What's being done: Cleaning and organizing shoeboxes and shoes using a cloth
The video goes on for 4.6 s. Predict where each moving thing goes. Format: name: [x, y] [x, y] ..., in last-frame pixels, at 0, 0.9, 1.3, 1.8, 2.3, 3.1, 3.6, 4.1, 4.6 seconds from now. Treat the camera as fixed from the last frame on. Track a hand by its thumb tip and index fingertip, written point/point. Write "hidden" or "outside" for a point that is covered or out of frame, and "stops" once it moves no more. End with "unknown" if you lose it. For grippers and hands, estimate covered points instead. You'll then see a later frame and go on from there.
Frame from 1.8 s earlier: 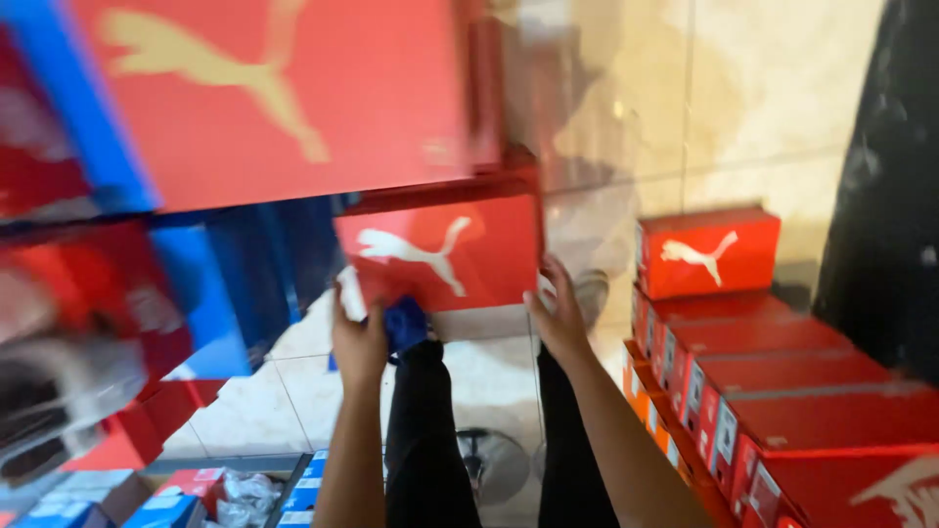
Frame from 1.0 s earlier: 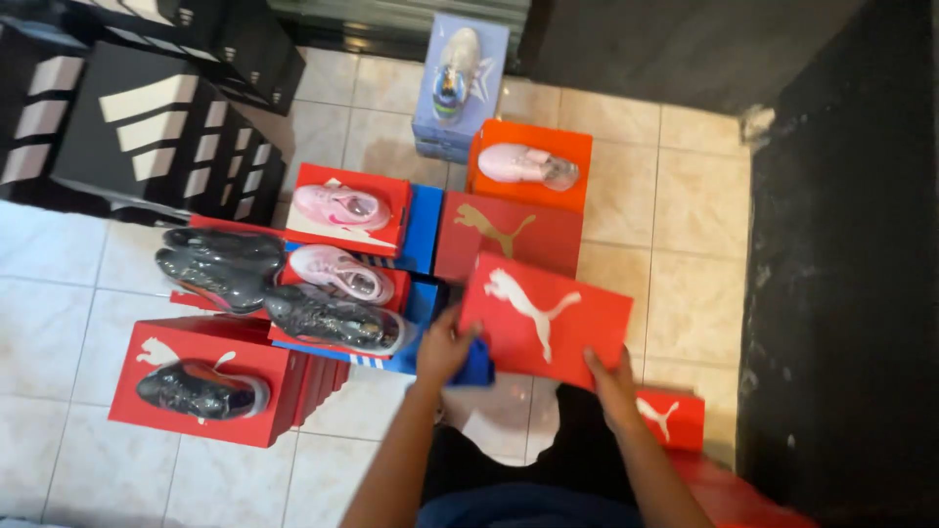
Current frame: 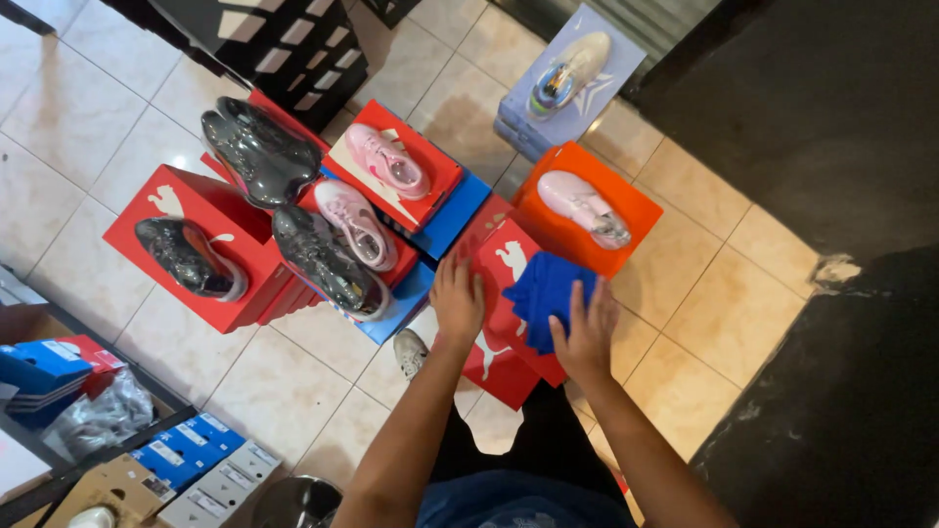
blue cleaning cloth: [552, 298] [520, 242] [525, 244] [513, 285] [521, 278] [467, 238] [487, 269] [525, 280] [526, 247]
red Puma shoebox: [525, 298] [529, 300] [530, 299] [530, 285] [526, 283] [534, 283] [531, 281] [532, 282] [544, 281]
left hand: [478, 277]/[470, 261] [482, 249]/[468, 248] [477, 250]/[465, 249] [474, 249]/[465, 248] [460, 245]/[462, 248] [500, 233]/[477, 220] [525, 306]/[526, 280] [485, 256]/[484, 235] [478, 230]/[475, 244]
right hand: [550, 317]/[574, 281] [506, 248]/[520, 224] [505, 250]/[517, 226] [496, 309]/[508, 272] [503, 300]/[518, 262] [535, 284]/[562, 253] [539, 283]/[566, 253] [516, 308]/[508, 276] [504, 274]/[510, 239]

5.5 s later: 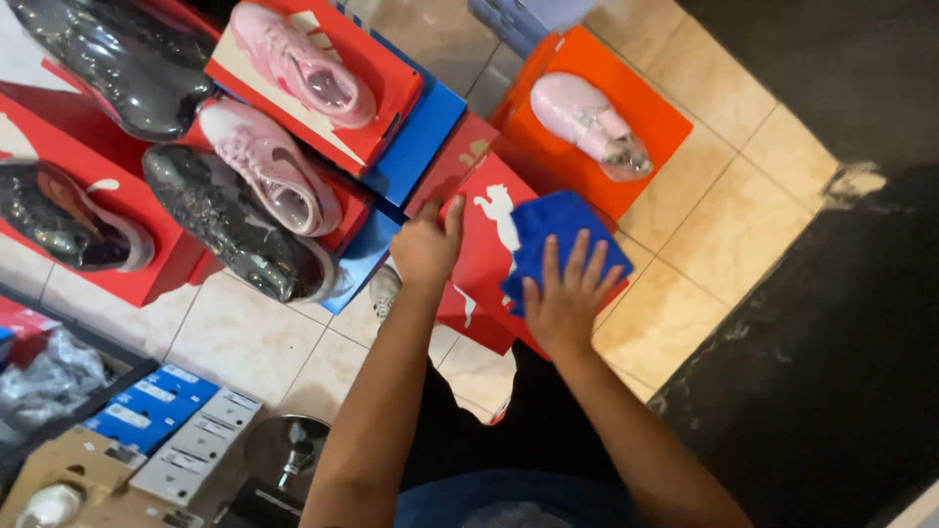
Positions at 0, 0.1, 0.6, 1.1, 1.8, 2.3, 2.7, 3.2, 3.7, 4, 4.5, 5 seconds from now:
blue cleaning cloth: [562, 246] [525, 259] [630, 282] [545, 420] [424, 333] [457, 351] [425, 324] [467, 404] [593, 176] [617, 173] [662, 210] [676, 214]
red Puma shoebox: [521, 257] [536, 260] [531, 255] [537, 275] [475, 288] [472, 291] [470, 292] [489, 318] [551, 238] [559, 218] [567, 222] [582, 232]
left hand: [461, 201]/[443, 206] [464, 205]/[446, 206] [475, 220]/[448, 203] [464, 235]/[443, 212] [418, 336]/[434, 329] [466, 353]/[458, 334] [422, 316]/[441, 307] [424, 399]/[472, 400] [642, 236]/[646, 180] [653, 220]/[679, 169] [690, 272]/[723, 226] [692, 269]/[726, 232]
right hand: [527, 278]/[548, 238] [494, 293]/[504, 251] [637, 277]/[645, 270] [559, 430]/[555, 408] [488, 300]/[527, 241] [484, 303]/[522, 250] [481, 305]/[522, 253] [562, 298]/[549, 260] [682, 278]/[648, 250] [672, 282]/[653, 242] [693, 274]/[662, 233] [699, 284]/[670, 242]

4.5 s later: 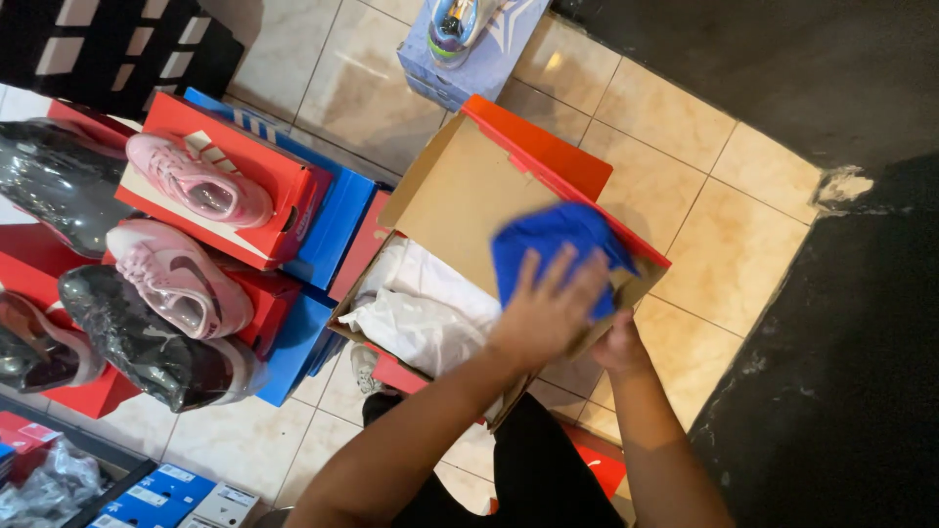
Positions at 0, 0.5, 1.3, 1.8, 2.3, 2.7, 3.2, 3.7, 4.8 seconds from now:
blue cleaning cloth: [558, 257] [569, 260] outside [321, 410] [363, 498] [499, 502] [523, 440] [509, 443] [396, 339]
red Puma shoebox: [491, 271] [505, 274] [474, 342] [449, 318] [444, 352] [546, 412] [563, 388] [563, 396] [603, 446]
red Puma shoebox: [396, 373] [396, 373] [396, 373] [396, 373] [396, 373] [396, 373] [396, 373] [396, 373] [431, 320]
left hand: [592, 313]/[610, 269] [591, 310]/[611, 274] [314, 514]/[336, 504] [307, 360]/[296, 334] [350, 460]/[337, 414] [505, 468]/[496, 442] [530, 414]/[524, 397] [521, 414]/[522, 396] [397, 314]/[378, 302]
right hand: [622, 317]/[595, 279] [627, 327]/[603, 288] outside/[512, 413] [441, 408]/[479, 396] [509, 469]/[541, 432] [628, 462]/[625, 456] [616, 423]/[622, 420] [610, 430]/[630, 424] [481, 333]/[505, 325]

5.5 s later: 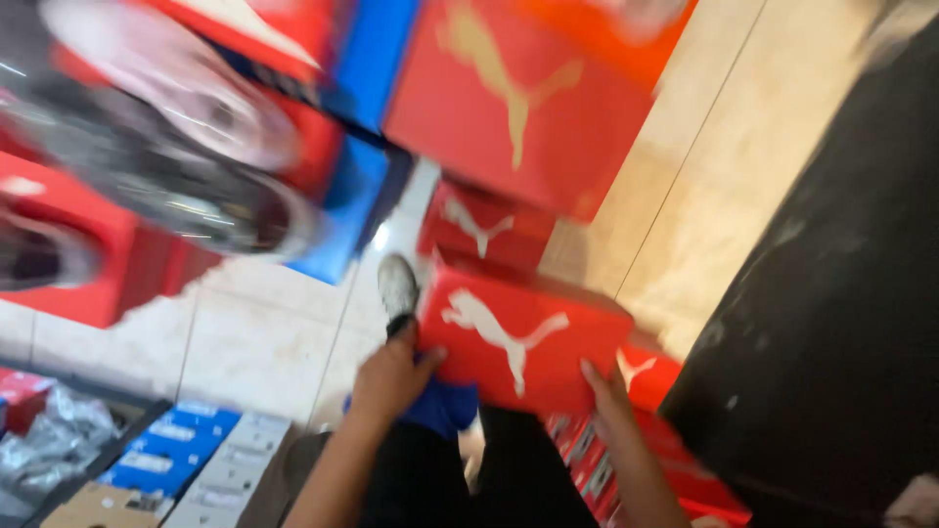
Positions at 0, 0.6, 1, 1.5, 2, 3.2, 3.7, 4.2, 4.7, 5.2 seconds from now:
blue cleaning cloth: [434, 405] [433, 310] [419, 356] [465, 232] [508, 206] [542, 210] [498, 255] [488, 218] [566, 226] [618, 219]
red Puma shoebox: [521, 337] [518, 274] [486, 348] [477, 256] [504, 221] [483, 222] [489, 203] [490, 188] [500, 178] [520, 191]
left hand: [436, 356]/[415, 327] [414, 252]/[398, 251] [360, 317]/[340, 303] [423, 242]/[431, 238] [399, 187]/[393, 196] [391, 190]/[382, 201] [396, 180]/[393, 200] [304, 184]/[316, 155] [422, 143]/[389, 128] [429, 141]/[411, 148]
right hand: [588, 366]/[589, 345] [610, 308]/[604, 289] [597, 373]/[616, 316] [498, 273]/[500, 214] [488, 244]/[484, 192] [513, 219]/[518, 182] [488, 301]/[469, 241] [462, 266]/[464, 199] [525, 267]/[546, 201] [575, 254]/[602, 190]

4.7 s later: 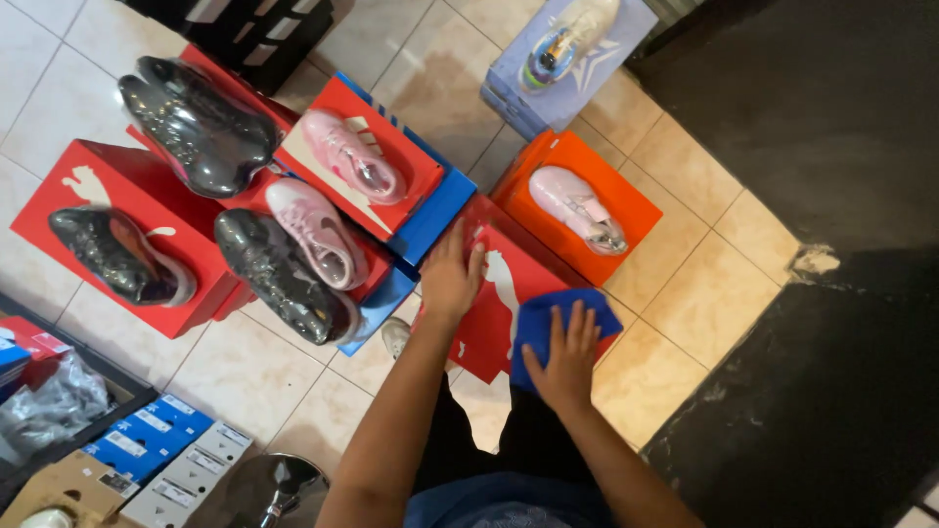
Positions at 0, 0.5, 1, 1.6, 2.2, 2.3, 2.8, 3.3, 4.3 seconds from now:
blue cleaning cloth: [562, 331] [599, 340] [577, 378] [567, 401] [515, 387] [558, 394] [472, 242] [537, 296] [410, 300]
red Puma shoebox: [525, 301] [533, 301] [539, 315] [525, 323] [535, 312] [533, 306] [528, 319] [490, 313] [502, 301]
left hand: [481, 246]/[462, 221] [487, 240]/[472, 232] [483, 249]/[466, 242] [471, 256]/[460, 241] [472, 249]/[463, 245] [473, 243]/[461, 242] [455, 244]/[448, 237] [446, 245]/[435, 228] [397, 296]/[392, 288]
right hand: [524, 348]/[554, 309] [562, 352]/[596, 316] [559, 377]/[614, 361] [584, 393]/[576, 388] [507, 386]/[516, 377] [535, 404]/[558, 387] [470, 243]/[491, 215] [532, 307]/[551, 287] [494, 337]/[544, 282]

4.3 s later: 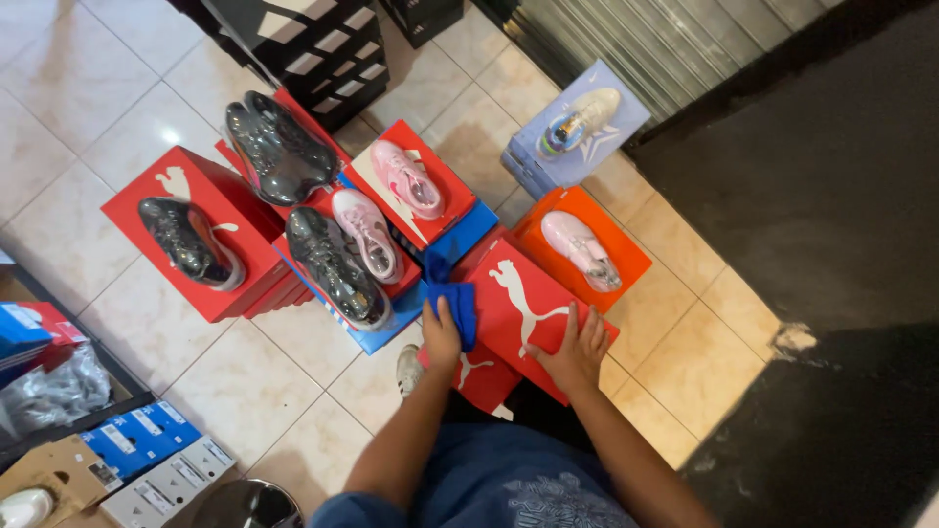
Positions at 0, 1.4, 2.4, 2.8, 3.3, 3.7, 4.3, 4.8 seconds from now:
blue cleaning cloth: [450, 305] [533, 233] [565, 231] [541, 215] [544, 223] [560, 383] [458, 314] [436, 331]
red Puma shoebox: [536, 315] [535, 295] [541, 283] [538, 287] [546, 288] [565, 290] [509, 316] [510, 318]
left hand: [442, 297]/[433, 293] [567, 243]/[534, 212] [604, 250]/[583, 219] [577, 226]/[556, 190] [571, 227]/[549, 199] [560, 365]/[560, 353] [470, 296]/[452, 255] [466, 320]/[452, 291]
right hand: [524, 347]/[574, 303] [647, 319]/[636, 277] [663, 297]/[642, 273] [651, 297]/[636, 264] [661, 321]/[657, 277] [626, 390]/[651, 334] [498, 400]/[496, 369] [552, 346]/[570, 346]

